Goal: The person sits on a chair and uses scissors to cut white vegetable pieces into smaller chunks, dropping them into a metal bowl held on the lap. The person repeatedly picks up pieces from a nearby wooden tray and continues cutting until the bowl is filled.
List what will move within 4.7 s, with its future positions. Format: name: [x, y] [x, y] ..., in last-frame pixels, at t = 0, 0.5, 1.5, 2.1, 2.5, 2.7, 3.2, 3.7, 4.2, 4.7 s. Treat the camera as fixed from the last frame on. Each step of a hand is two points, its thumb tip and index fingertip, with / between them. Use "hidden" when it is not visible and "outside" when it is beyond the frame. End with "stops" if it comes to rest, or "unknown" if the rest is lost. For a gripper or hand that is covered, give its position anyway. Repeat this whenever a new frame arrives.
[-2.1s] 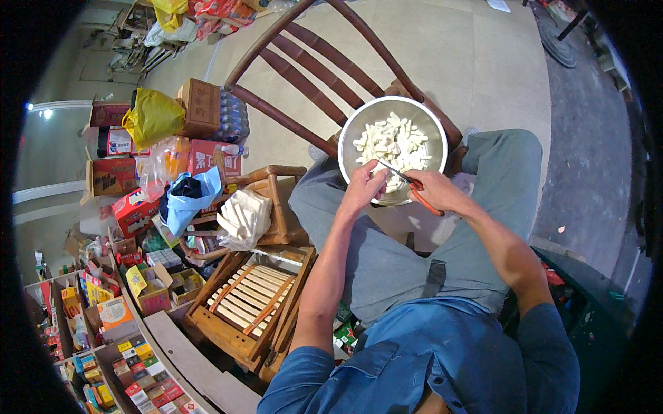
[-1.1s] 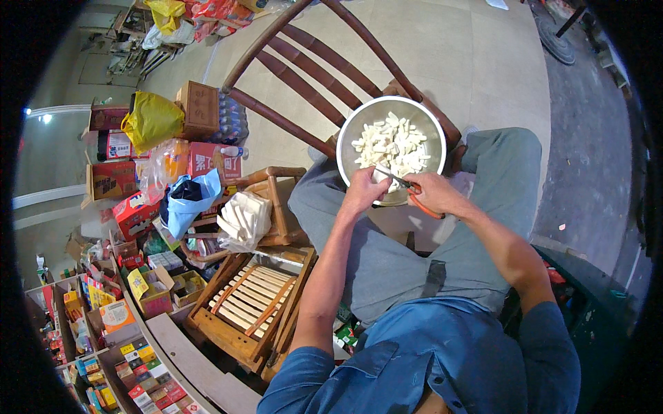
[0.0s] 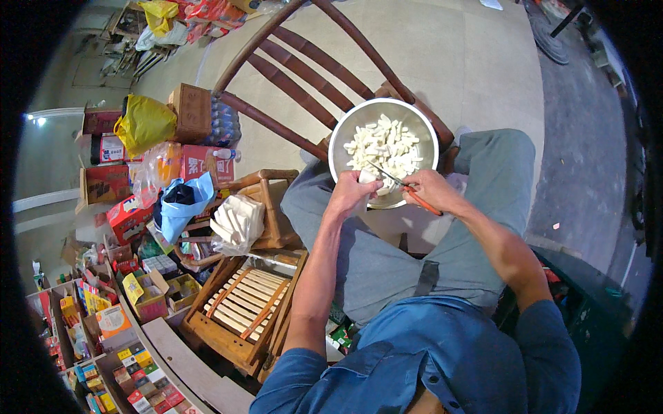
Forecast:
white vegetable strip: [368, 180] [366, 196] [374, 181] [374, 182] [371, 181] [370, 182] [369, 184] stops
left hand: [380, 186]/[379, 184] [373, 174]/[378, 174] [380, 179]/[384, 181] [379, 181]/[382, 186] [382, 187]/[381, 187] stops

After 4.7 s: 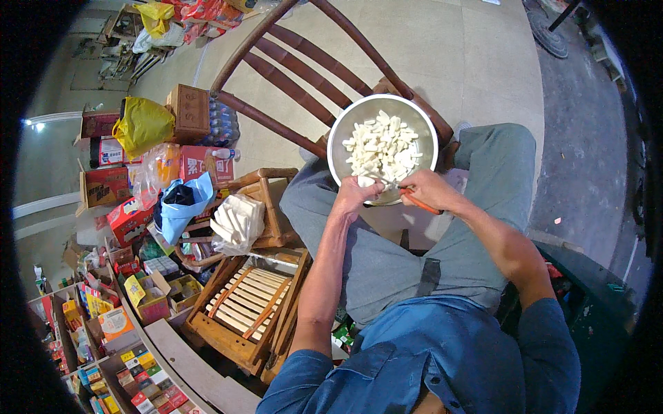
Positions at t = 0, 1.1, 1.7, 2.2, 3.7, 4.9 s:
white vegetable strip: [366, 182] [374, 181] [373, 180] [372, 180] [366, 168] [367, 167]
left hand: [383, 187]/[381, 180] [386, 186]/[384, 188] [384, 186]/[384, 185] [385, 188]/[384, 185] [372, 170]/[362, 166] [370, 169]/[363, 166]

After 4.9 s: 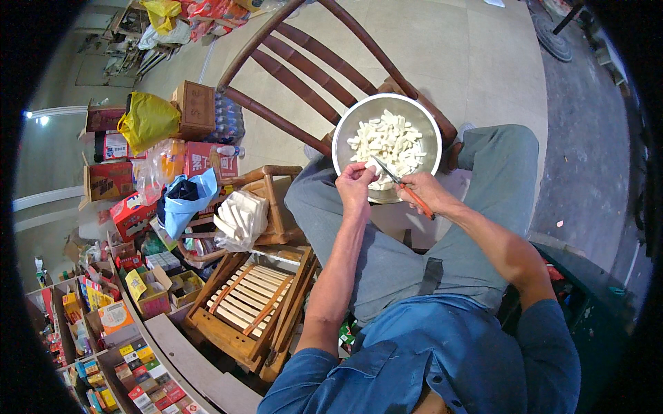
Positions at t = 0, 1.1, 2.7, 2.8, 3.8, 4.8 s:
orange-handled scissors: [401, 184] [398, 187] [411, 165] [408, 167] [405, 170] [404, 177]
white vegetable strip: hidden hidden hidden hidden [226, 229] [333, 178]
left hand: [374, 166]/[367, 163] [373, 166]/[368, 163] [250, 191]/[247, 191] [243, 200]/[237, 202] [232, 233]/[229, 235] [347, 181]/[348, 168]
right hand: [399, 194]/[398, 193] [397, 199]/[396, 195] [408, 174]/[408, 175] [407, 175]/[407, 175] [399, 180]/[402, 179] [401, 190]/[399, 183]

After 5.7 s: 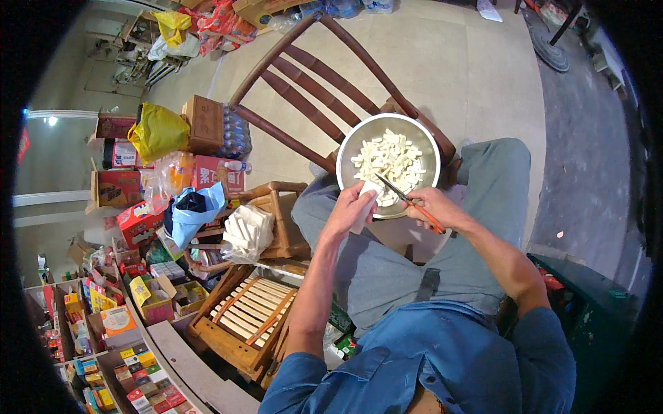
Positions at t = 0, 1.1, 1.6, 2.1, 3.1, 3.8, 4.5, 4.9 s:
orange-handled scissors: [407, 201] [410, 205] [408, 208] [408, 207] [416, 186] [409, 202] stops
left hand: [374, 191]/[378, 196] [384, 196]/[383, 200] [385, 200]/[383, 203] [385, 203]/[385, 203] [364, 181]/[379, 186] [386, 195]/[390, 197] stops
right hand: [406, 214]/[405, 210] [407, 217]/[403, 209] [408, 222]/[405, 209] [408, 219]/[405, 207] [413, 197]/[414, 191] [406, 215]/[405, 204] stops

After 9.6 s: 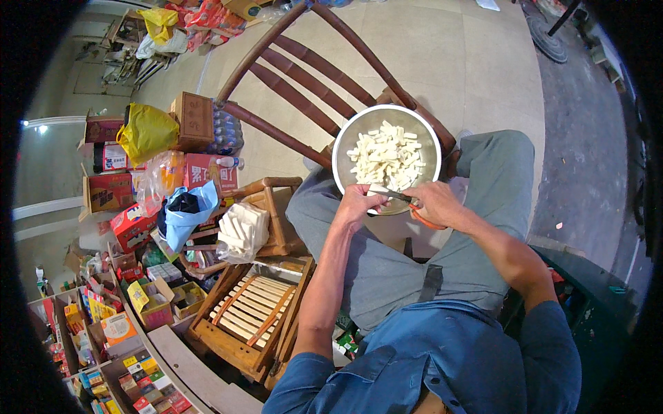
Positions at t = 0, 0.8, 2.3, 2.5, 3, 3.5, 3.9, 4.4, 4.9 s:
orange-handled scissors: [408, 200] [409, 201] [403, 196] [401, 199] [400, 196] [403, 196] [403, 196] [400, 196] [415, 177]
white vegetable strip: [377, 191] [375, 193] [373, 178] [374, 178] [374, 176] [373, 175] [374, 174] [375, 173] hidden
left hand: [385, 199]/[387, 195] [382, 199]/[386, 191] [370, 180]/[364, 175] [371, 180]/[365, 176] [373, 179]/[367, 175] [371, 177]/[366, 174] [373, 176]/[368, 173] [376, 177]/[373, 174] [297, 195]/[296, 191]
right hand: [412, 212]/[406, 194] [414, 210]/[412, 202] [402, 207]/[402, 207] [399, 211]/[400, 207] [400, 210]/[401, 203] [402, 207]/[399, 205] [401, 207]/[399, 209] [401, 208]/[400, 204] [413, 185]/[414, 182]

